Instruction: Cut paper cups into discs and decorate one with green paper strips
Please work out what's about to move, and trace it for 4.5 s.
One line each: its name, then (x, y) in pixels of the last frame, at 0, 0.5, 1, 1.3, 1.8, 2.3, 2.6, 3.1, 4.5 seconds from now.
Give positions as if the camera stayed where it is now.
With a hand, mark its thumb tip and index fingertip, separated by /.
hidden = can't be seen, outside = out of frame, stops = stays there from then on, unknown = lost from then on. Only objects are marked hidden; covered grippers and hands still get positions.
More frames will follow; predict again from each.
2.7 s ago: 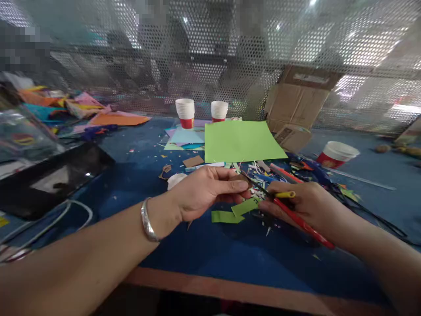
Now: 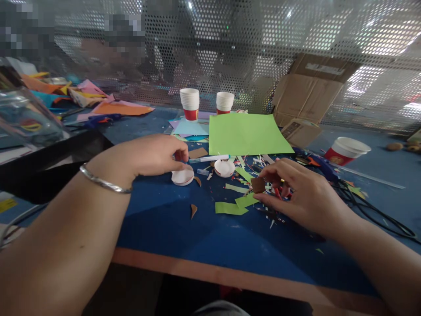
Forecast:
small brown cardboard square: (259, 185) (261, 183) (260, 182) (257, 181) (255, 170) (244, 160) (247, 158) (246, 156) (243, 169)
blue hot glue gun: (322, 167) (322, 167) (322, 167) (322, 167) (322, 167) (322, 167) (327, 163) (385, 124) (311, 176)
left hand: (188, 167)/(184, 164) (184, 171)/(182, 169) (218, 162)/(212, 159) (266, 186)/(258, 180) (263, 162)/(259, 163) (249, 151)/(244, 150) (248, 157)/(246, 151) (252, 165)/(246, 150) (244, 182)/(251, 169)
right hand: (259, 192)/(264, 183) (260, 191)/(268, 182) (259, 189)/(267, 180) (258, 191)/(261, 182) (311, 148)/(303, 147) (334, 154)/(333, 154) (319, 162)/(321, 161) (377, 138)/(371, 138) (290, 198)/(277, 179)

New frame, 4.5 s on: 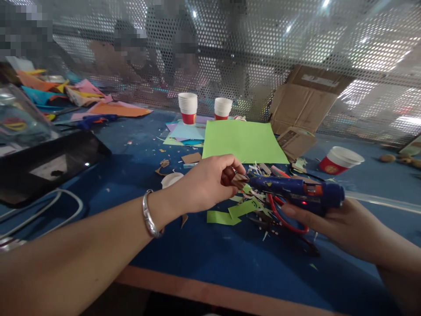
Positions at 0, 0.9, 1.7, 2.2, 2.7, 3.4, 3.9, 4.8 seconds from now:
small brown cardboard square: (237, 177) (237, 178) (244, 171) (247, 167) (247, 170) (244, 168) (242, 169) (244, 185)
blue hot glue gun: (304, 191) (304, 197) (333, 180) (326, 168) (325, 186) (321, 186) stops
green paper strip with smiley face: (243, 208) (243, 208) (243, 208) (243, 208) (243, 208) (241, 212) (258, 193) (265, 185)
left hand: (237, 191)/(245, 178) (237, 190)/(243, 176) (250, 183)/(246, 165) (255, 179)/(248, 161) (254, 183)/(249, 164) (247, 179)/(248, 162) (247, 180)/(242, 165) (257, 201)/(252, 181)
right hand: (283, 209)/(271, 188) (281, 212)/(271, 188) (298, 197)/(289, 192) (308, 172)/(322, 189) (315, 172)/(335, 189) (257, 206)/(258, 206) (275, 195)/(280, 199) (281, 186)/(286, 189)

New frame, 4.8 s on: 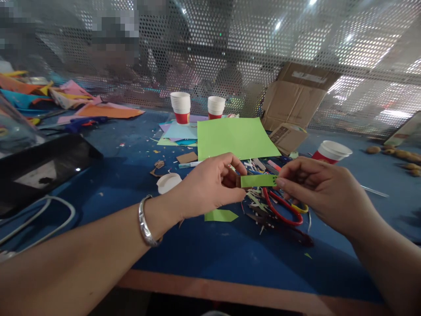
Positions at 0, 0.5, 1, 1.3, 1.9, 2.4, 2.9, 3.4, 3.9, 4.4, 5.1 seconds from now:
small brown cardboard square: (239, 182) hidden hidden hidden hidden hidden (241, 166) (234, 161) stops
green paper strip with smiley face: (259, 181) (258, 182) (259, 181) (258, 175) (270, 190) (274, 194) (248, 153) (228, 142) (222, 141) (221, 140) (224, 141)
left hand: (252, 196)/(246, 178) (249, 188)/(245, 177) (250, 183)/(244, 177) (251, 178)/(244, 169) (259, 184)/(254, 180) (266, 200)/(259, 182) (249, 172)/(242, 168) (239, 162)/(229, 160) (234, 153)/(226, 157) (234, 154)/(229, 156) (235, 159)/(227, 157)
right hand: (275, 181)/(280, 184) (273, 182)/(278, 184) (270, 184)/(276, 183) (268, 181)/(272, 175) (271, 191)/(261, 184) (265, 195)/(263, 195) (265, 182)/(266, 180) (231, 216)/(227, 214) (226, 217)/(222, 219) (258, 191)/(252, 191) (306, 175)/(314, 174)

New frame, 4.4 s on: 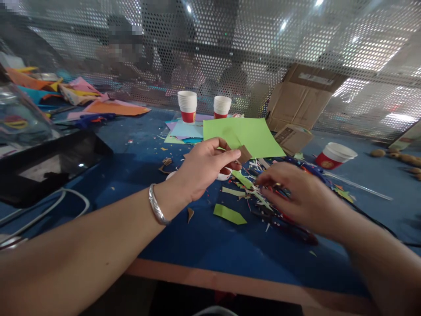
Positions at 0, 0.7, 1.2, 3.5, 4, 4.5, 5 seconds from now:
small brown cardboard square: (243, 154) (241, 156) (239, 153) (241, 153) (241, 153) (240, 147) (237, 146)
blue hot glue gun: (317, 173) (317, 174) hidden (301, 161) (302, 160) (307, 157) (318, 155)
green paper strip with smiley face: (233, 138) (235, 139) (232, 135) (236, 136) (237, 136) (232, 129) (231, 132)
left hand: (243, 152)/(237, 154) (244, 156)/(236, 154) (243, 153)/(234, 153) (240, 152)/(236, 157) (241, 153)/(237, 158) (238, 144)/(234, 150) (235, 143)/(231, 150)
right hand: (265, 189)/(259, 188) (310, 176)/(318, 174) unknown

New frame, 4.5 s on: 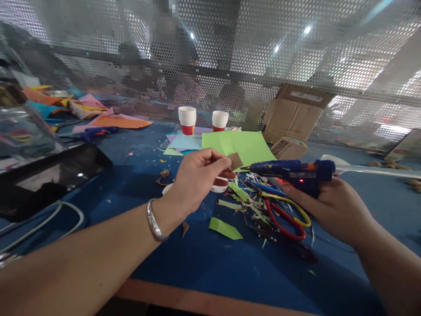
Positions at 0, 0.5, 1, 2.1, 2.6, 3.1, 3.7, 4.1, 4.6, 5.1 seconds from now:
small brown cardboard square: (235, 162) (232, 161) (237, 168) (242, 171) (248, 174) (250, 176) (252, 178) (249, 178) (245, 175) (241, 175)
blue hot glue gun: (298, 172) (311, 170) (311, 197) hidden (317, 194) stops
green paper strip with smiley face: (228, 145) (226, 147) (233, 154) (236, 154) (242, 158) (245, 161) (249, 163) (246, 164) (240, 164) (235, 163)
pointed green paper strip: (226, 229) (226, 229) (226, 229) (252, 196) (253, 195) (257, 199) (259, 202) (256, 201) (250, 196) (248, 197)
left hand: (233, 159)/(230, 164) (231, 158)/(227, 164) (237, 165)/(232, 172) (241, 168)/(237, 174) (249, 174)/(244, 181) (251, 176)/(247, 184) (257, 186)/(246, 186) (255, 186)/(245, 188) (255, 183)/(247, 184) (256, 182)/(248, 183)
right hand: (284, 186)/(287, 197) (297, 178)/(319, 197) (295, 184)/(317, 191) (246, 190)/(253, 189) (247, 190)/(254, 179) (250, 188)/(254, 187) (251, 189)/(256, 190) (251, 187)/(254, 190) (248, 194)/(250, 193) (249, 198)/(251, 200)

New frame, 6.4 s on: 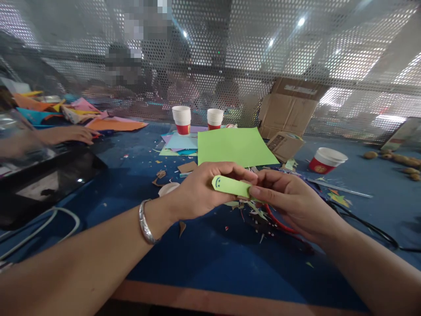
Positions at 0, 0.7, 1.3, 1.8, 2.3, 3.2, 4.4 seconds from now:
small brown cardboard square: hidden (244, 188) (252, 176) (254, 175) (255, 173) (246, 173) hidden
green paper strip with smiley face: (230, 185) (230, 175) (236, 170) (239, 166) (240, 163) (231, 163) (228, 156)
pointed green paper strip: (259, 199) (258, 200) (270, 189) (270, 186) (270, 185) (264, 187) (243, 178)
white paper cup disc: hidden hidden (214, 183) (215, 181) (229, 170) (244, 169) (242, 167)
left hand: (251, 197)/(257, 179) (246, 184)/(240, 168) (225, 146)/(222, 154) (212, 174)/(206, 174) (225, 163)/(217, 166) (248, 173)/(235, 159) (242, 165)/(235, 159)
right hand: (248, 187)/(249, 189) (244, 190)/(249, 189) (250, 186)/(253, 174) (252, 182)/(255, 173) (251, 181)/(255, 172) (248, 182)/(249, 167) (244, 182)/(249, 165)

